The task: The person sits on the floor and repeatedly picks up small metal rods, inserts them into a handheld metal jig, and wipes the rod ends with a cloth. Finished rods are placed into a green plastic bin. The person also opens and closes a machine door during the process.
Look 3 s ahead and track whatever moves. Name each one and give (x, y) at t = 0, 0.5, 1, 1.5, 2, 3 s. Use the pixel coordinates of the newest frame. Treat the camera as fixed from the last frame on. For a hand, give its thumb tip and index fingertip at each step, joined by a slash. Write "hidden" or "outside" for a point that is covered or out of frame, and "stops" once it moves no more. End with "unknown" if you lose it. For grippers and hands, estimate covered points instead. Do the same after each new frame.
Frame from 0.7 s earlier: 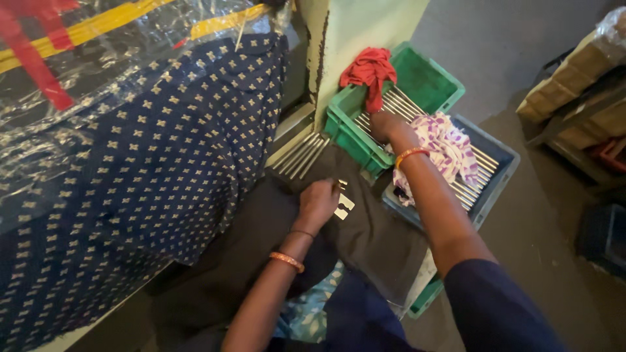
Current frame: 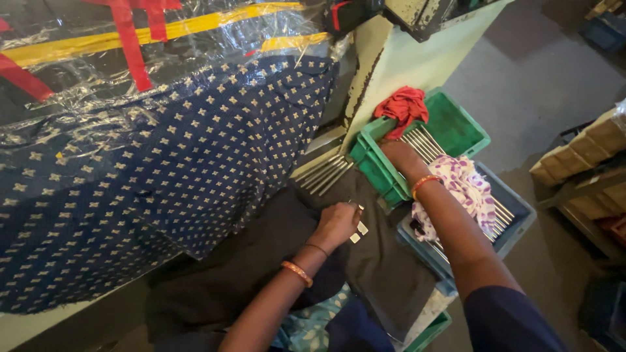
left hand: (360, 211)/(355, 213) (366, 222)/(357, 225) (367, 223)/(358, 225) (369, 225)/(358, 228) (370, 227)/(357, 228) (366, 238)/(370, 243)
right hand: (372, 157)/(371, 149) (385, 147)/(383, 141) (387, 148)/(384, 142) (388, 152)/(383, 145) stops

